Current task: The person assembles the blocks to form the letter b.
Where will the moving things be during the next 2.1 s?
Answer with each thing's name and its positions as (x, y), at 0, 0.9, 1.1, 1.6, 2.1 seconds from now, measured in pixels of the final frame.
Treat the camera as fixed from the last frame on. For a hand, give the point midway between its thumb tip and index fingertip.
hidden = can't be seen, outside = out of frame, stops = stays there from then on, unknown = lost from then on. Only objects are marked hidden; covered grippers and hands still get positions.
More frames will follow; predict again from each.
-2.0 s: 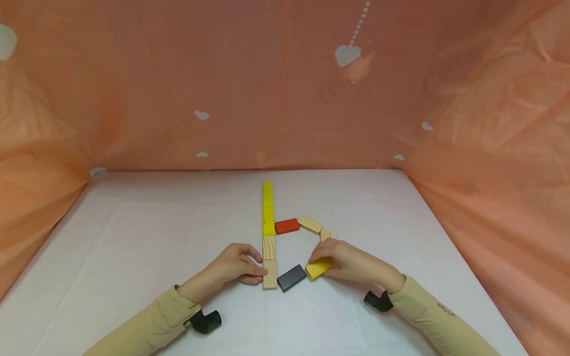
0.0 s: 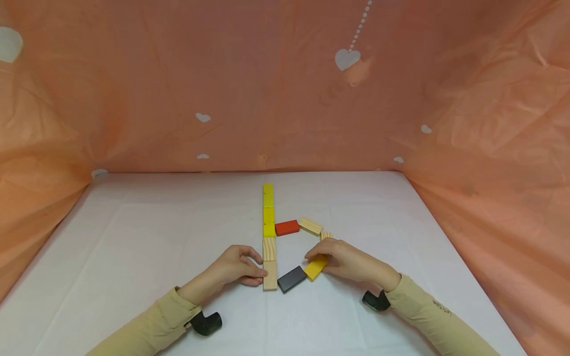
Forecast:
right hand: (311, 266) (327, 242) (324, 243) stops

